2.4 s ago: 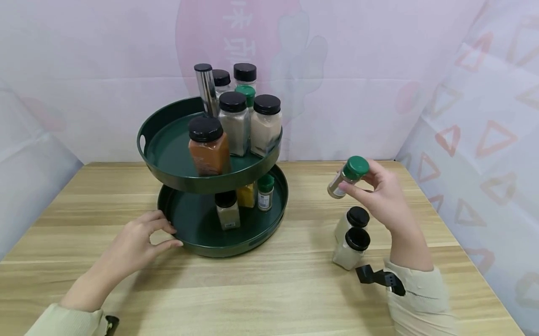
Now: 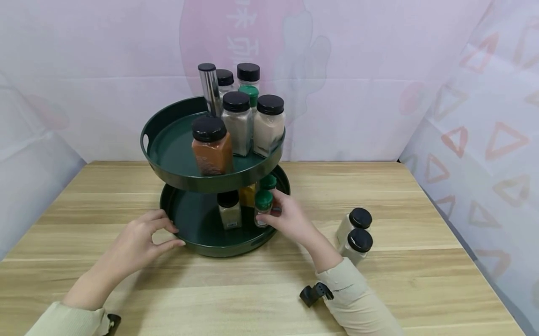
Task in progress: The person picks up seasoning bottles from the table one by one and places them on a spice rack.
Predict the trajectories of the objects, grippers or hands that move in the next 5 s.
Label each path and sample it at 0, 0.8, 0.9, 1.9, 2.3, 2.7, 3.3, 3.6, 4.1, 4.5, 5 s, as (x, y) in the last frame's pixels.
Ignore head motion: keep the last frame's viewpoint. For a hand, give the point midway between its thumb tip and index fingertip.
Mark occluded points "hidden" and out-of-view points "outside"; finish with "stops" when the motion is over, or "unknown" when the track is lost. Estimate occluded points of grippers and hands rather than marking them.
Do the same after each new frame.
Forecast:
right hand: (251, 208) (252, 209) (252, 209) (255, 204) (265, 200) (285, 196) (354, 193) (367, 199) (362, 211) (349, 221) unknown

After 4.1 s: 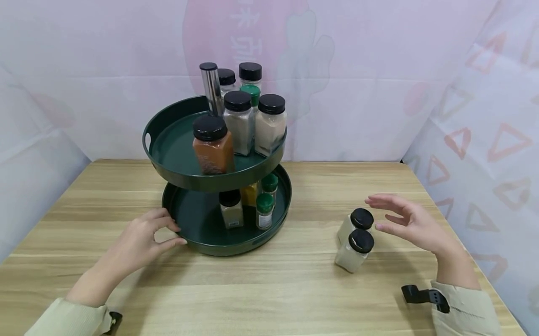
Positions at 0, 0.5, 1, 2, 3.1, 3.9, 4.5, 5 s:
black-capped jar of pale seasoning: (355, 225) (355, 225) (357, 223) (362, 219) (363, 197) (298, 206) (266, 212) (249, 215)
right hand: (364, 212) (351, 221) unknown

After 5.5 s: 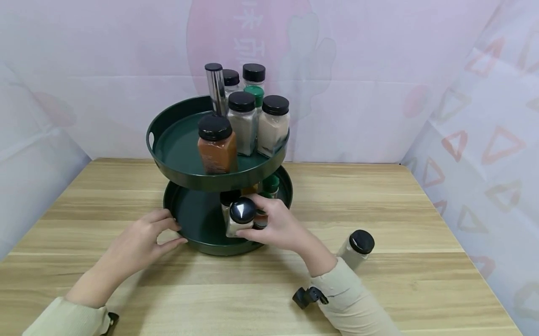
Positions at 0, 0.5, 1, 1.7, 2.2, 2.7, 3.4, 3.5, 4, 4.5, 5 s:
right hand: (231, 219) (227, 223) (225, 226) (225, 227) (227, 225) (235, 221) (284, 213) (295, 211) (337, 216) (345, 238) (344, 246)

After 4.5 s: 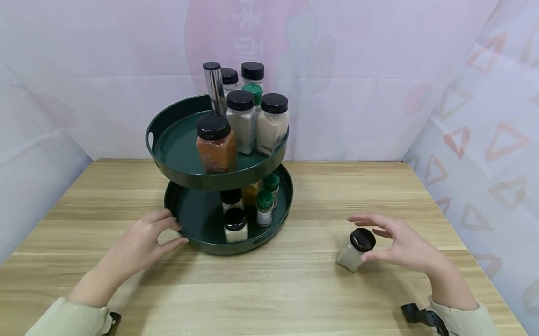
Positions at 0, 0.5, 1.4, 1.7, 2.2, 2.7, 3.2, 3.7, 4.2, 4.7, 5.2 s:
black-capped jar of pale seasoning: (355, 249) (355, 249) (352, 249) (353, 249) (354, 249) (342, 238) (325, 232) (305, 227) (299, 229) stops
right hand: (346, 237) (345, 245) (343, 249) (343, 250) (344, 247) (332, 236) (315, 228) (294, 223) (286, 224) (286, 225) unknown

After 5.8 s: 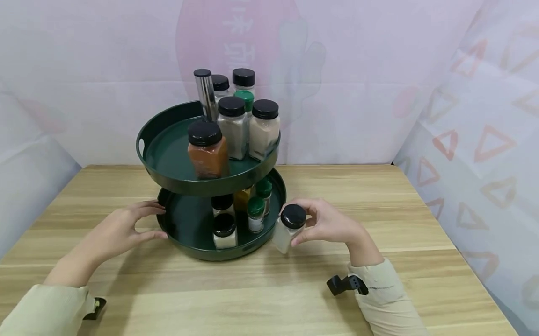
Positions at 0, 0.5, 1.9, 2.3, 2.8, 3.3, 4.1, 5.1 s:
black-capped jar of pale seasoning: (288, 228) (287, 229) (286, 228) (282, 226) (268, 226) (247, 223) (220, 219) (215, 225)
left hand: (161, 222) (162, 229) (178, 247) stops
right hand: (279, 228) (277, 229) (276, 229) (273, 227) (259, 227) (237, 225) (207, 217) (203, 223)

